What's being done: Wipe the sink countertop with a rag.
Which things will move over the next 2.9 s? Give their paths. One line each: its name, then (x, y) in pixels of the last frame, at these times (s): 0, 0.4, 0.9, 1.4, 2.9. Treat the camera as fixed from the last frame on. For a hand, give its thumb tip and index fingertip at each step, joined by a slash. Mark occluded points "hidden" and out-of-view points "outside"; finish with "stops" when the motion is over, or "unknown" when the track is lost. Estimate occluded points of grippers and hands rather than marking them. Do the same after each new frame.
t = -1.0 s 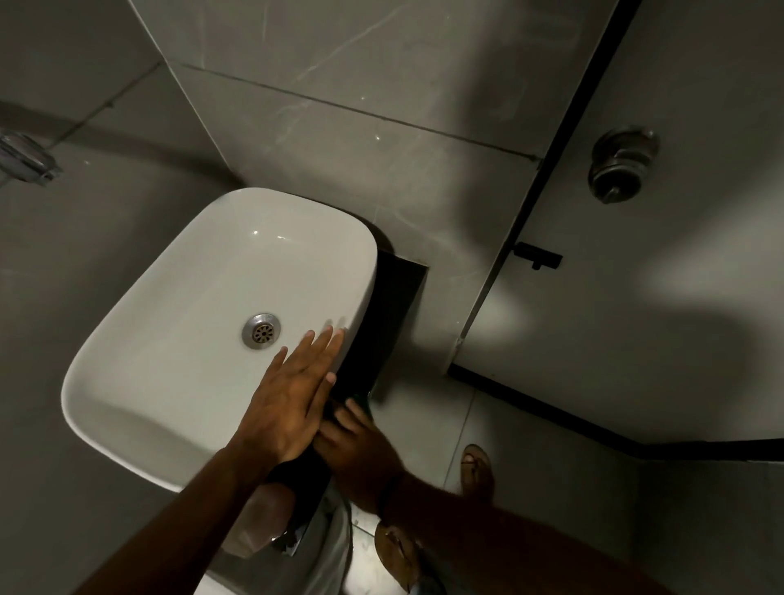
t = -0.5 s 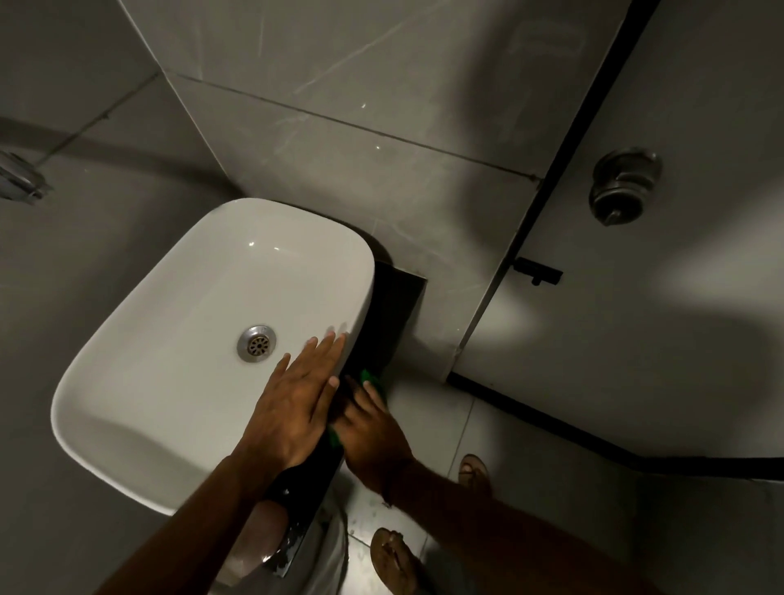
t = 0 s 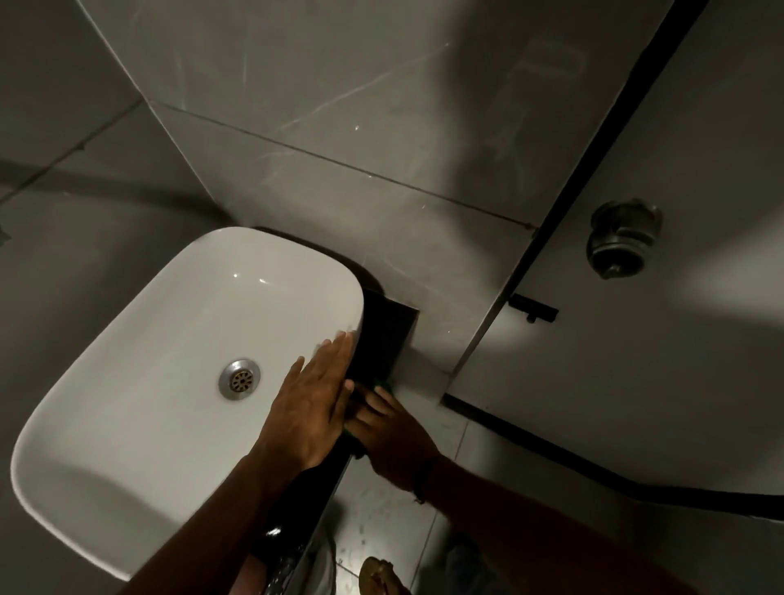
green rag: (372, 405) (388, 358) (395, 327) (332, 382) outside
left hand: (346, 381)/(347, 336) (356, 365)/(353, 320) (358, 366)/(352, 320) (314, 441)/(260, 398) outside
right hand: (368, 438)/(341, 418) (387, 384)/(367, 369) (397, 347)/(376, 327) (362, 405)/(311, 373) outside

